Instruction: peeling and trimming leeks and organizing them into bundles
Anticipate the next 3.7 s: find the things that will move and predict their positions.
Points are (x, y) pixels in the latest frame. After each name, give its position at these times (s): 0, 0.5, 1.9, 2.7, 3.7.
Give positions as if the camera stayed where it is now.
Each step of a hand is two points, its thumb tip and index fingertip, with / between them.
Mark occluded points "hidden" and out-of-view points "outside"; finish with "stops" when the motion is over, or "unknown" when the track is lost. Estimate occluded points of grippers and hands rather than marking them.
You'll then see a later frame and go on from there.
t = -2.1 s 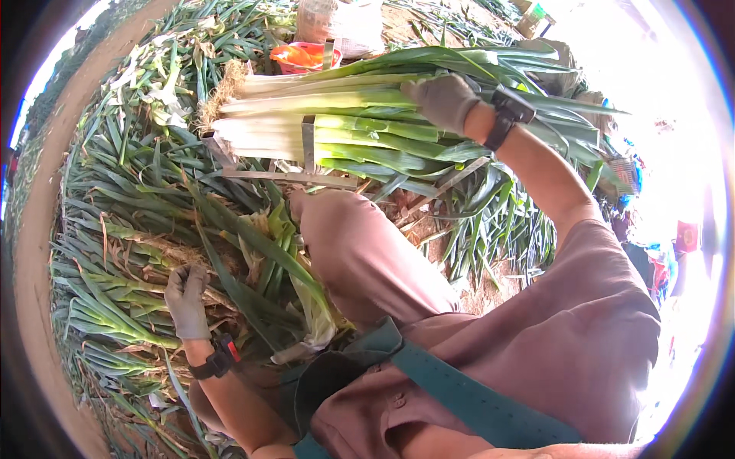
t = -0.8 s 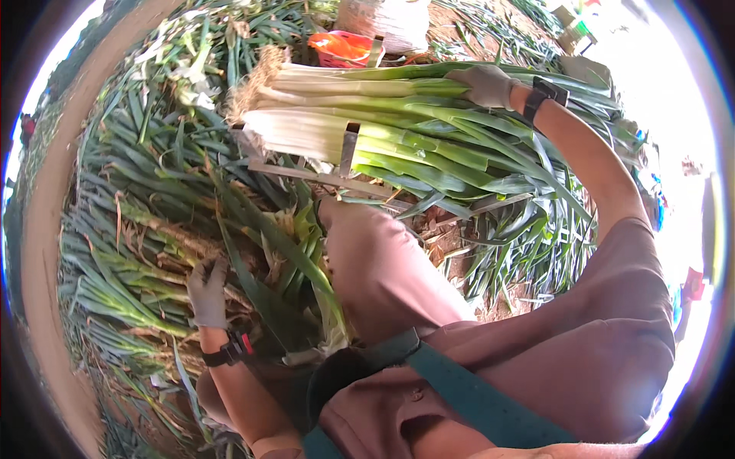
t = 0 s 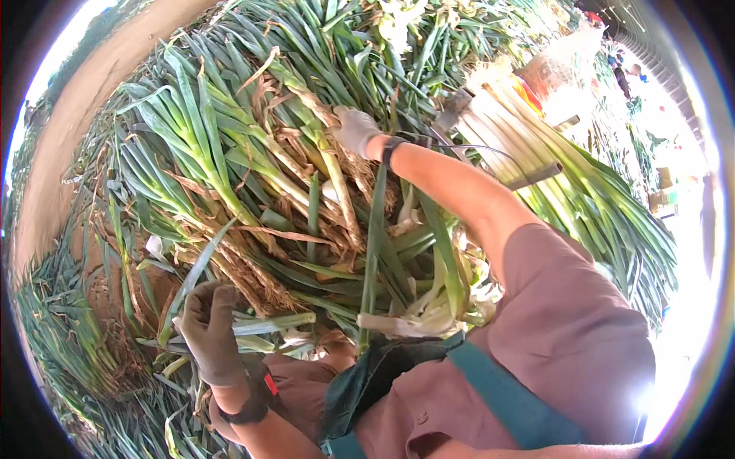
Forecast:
leek with green leaves: (319, 111) (318, 162) (366, 314) (321, 303) (324, 295)
left hand: (195, 310)/(194, 302) (217, 284)/(217, 276) (355, 313)/(357, 281) (273, 272)/(262, 249) (277, 266)/(283, 256)
right hand: (347, 142)/(348, 124) (345, 195)/(350, 175) (421, 354)/(407, 339) (409, 338)/(403, 315) (455, 289)/(453, 264)

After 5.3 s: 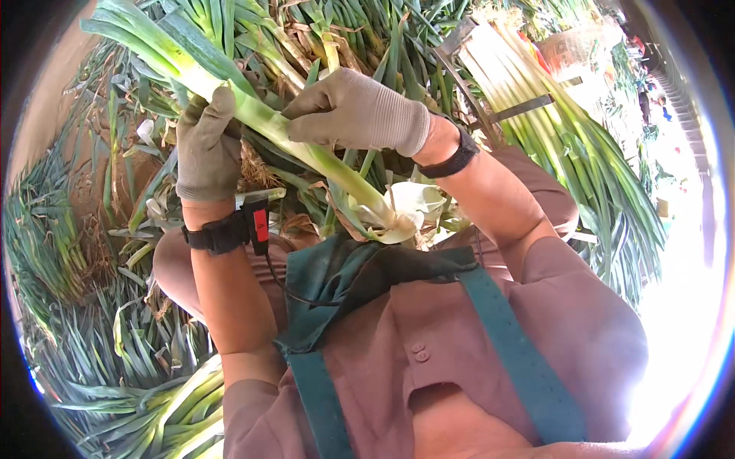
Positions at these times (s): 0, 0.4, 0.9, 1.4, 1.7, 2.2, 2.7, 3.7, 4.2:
leek with green leaves: (264, 120) (261, 126) (285, 128) (167, 153) (179, 165) (152, 130) (431, 73) (577, 135) (575, 107)
left hand: (219, 80)/(234, 62) (204, 99)/(221, 82) (261, 91)/(295, 94) (126, 109)/(129, 97) (144, 142)/(138, 138) (129, 122)/(123, 118) (377, 67)/(379, 57) (285, 24)/(281, 19) (272, 17)/(268, 12)
right hand: (304, 122)/(301, 94) (387, 156)/(384, 129) (372, 236)/(361, 209) (320, 206)/(308, 206) (363, 221)/(359, 230) (407, 221)/(400, 164) (472, 60)/(455, 24) (588, 162)/(593, 144) (596, 137)/(604, 119)

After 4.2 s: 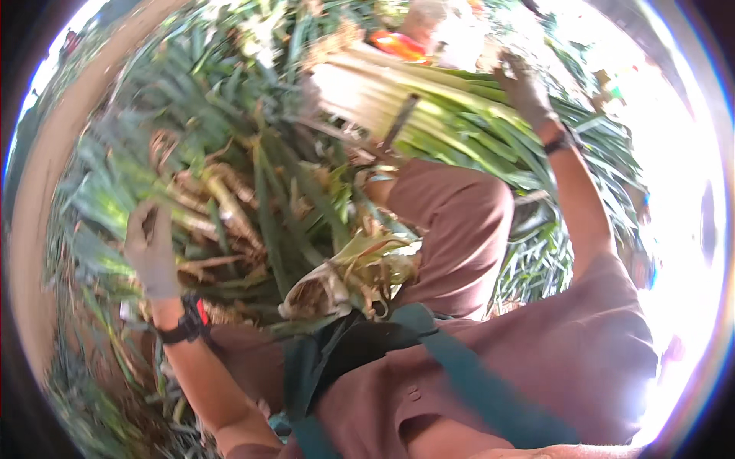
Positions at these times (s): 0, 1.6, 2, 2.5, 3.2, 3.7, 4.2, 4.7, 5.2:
leek with green leaves: (220, 195) (205, 229) (187, 259) (189, 278) (223, 293) (214, 286) (215, 289) (215, 283) (217, 297)
left hand: (145, 212)/(141, 204) (194, 243)/(186, 236) (231, 284)/(220, 308) (145, 331)/(146, 306) (173, 285)/(164, 272) (181, 281)/(176, 270) (182, 278)/(180, 270) (179, 282)/(176, 270) (177, 307)/(174, 281)
right hand: (481, 96)/(478, 70) (271, 289)/(268, 258) (280, 285)/(263, 250) (276, 283)/(262, 283) (288, 399)/(271, 385) (228, 281)/(229, 269) (255, 293)/(257, 283) (260, 288)/(254, 274) (250, 320)/(251, 313)

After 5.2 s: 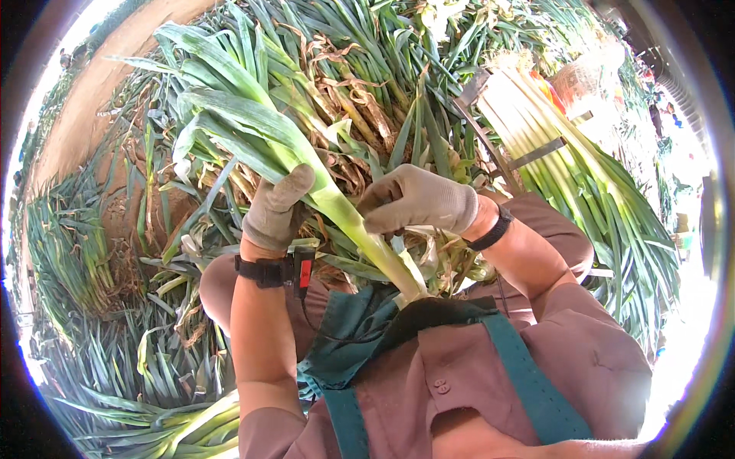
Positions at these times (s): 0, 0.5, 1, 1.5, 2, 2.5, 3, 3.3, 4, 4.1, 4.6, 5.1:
leek with green leaves: (322, 193) (326, 193) (340, 167) (200, 157) (198, 221) (170, 204) (201, 224) (199, 221) (242, 188) (249, 192) (289, 188) (295, 187)
leek with green leaves: (261, 113) (261, 113) (261, 113) (261, 113) (261, 113) (261, 113) (261, 113) (252, 125) (242, 151) (267, 168) (338, 200) (339, 167)
left hand: (295, 169)/(298, 149) (302, 160)/(313, 149) (344, 164)/(379, 172) (170, 119)/(174, 131) (143, 185)/(147, 194) (115, 186)/(129, 170) (165, 195)/(179, 193) (168, 191)/(182, 184) (217, 145)/(217, 138) (234, 135)/(235, 124) (288, 147)/(292, 135) (305, 145)/(304, 137)
right hand: (363, 226)/(360, 223) (367, 251)/(369, 247) (411, 239)/(397, 252) (310, 169)/(293, 234) (458, 302)/(459, 313) (402, 237)/(404, 210) (300, 173)/(305, 163) (278, 166)/(283, 157) (386, 242)/(381, 214) (394, 248)/(387, 225) (367, 221)/(359, 243) (354, 163)/(355, 160)

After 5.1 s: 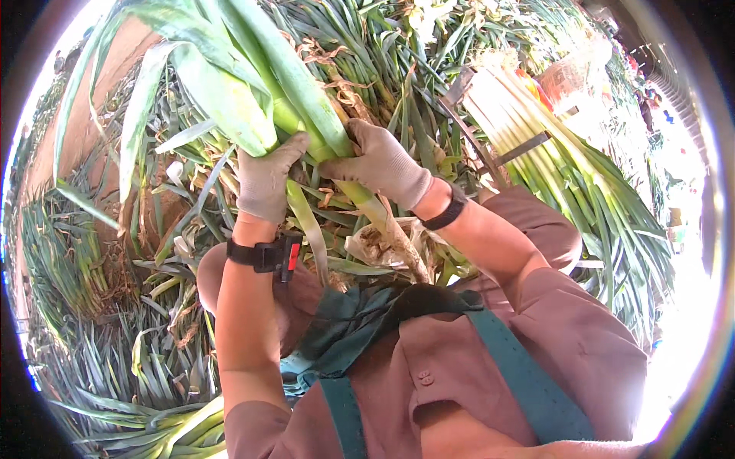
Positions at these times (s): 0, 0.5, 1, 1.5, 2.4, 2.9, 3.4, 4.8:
leek with green leaves: (287, 184) (290, 192) (304, 188) (301, 203) (287, 182) (281, 188) (286, 175) (184, 165)
leek with green leaves: (327, 155) (323, 160) (328, 150) (348, 141) (311, 162) (306, 166) (324, 148) (221, 156)
left hand: (297, 142)/(296, 136) (297, 146)/(295, 142) (306, 150)/(306, 147) (302, 163)/(304, 161) (261, 128)/(277, 107) (262, 131)/(276, 126) (290, 116)/(287, 112) (150, 129)/(154, 126)
right hand: (345, 160)/(346, 157) (426, 219)/(433, 206) (363, 222)/(360, 222) (357, 145)/(361, 144) (342, 172)/(343, 153) (417, 225)/(418, 211) (377, 213)/(382, 198) (492, 306)/(482, 298)

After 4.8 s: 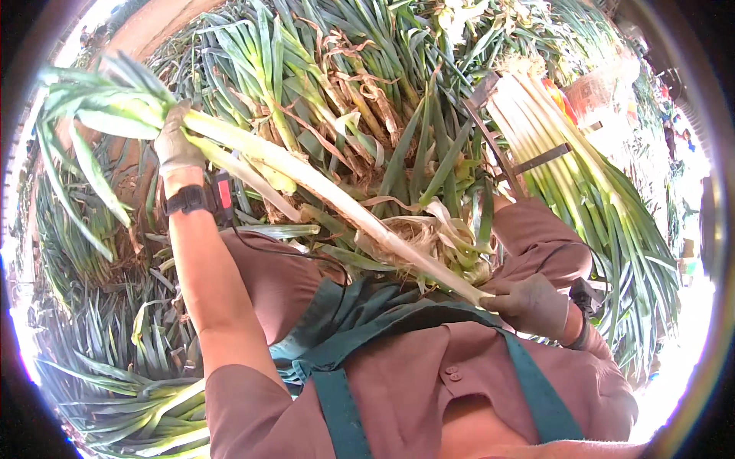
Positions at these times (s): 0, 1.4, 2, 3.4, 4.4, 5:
leek with green leaves: (201, 143) (193, 183) (146, 189) (148, 288) outside (200, 423)
leek with green leaves: (235, 138) (222, 167) (145, 200) (197, 337) outside (206, 433)
left hand: (170, 106)/(174, 104) (136, 135)/(144, 127) (90, 199)/(86, 181) (133, 388)/(115, 359) outside/(112, 454) (108, 362)/(104, 352)
right hand: (494, 315)/(484, 305) (495, 300)/(494, 310) (384, 238)/(382, 196) (399, 160)/(397, 152) (442, 140)/(433, 138) (420, 154)/(418, 156)

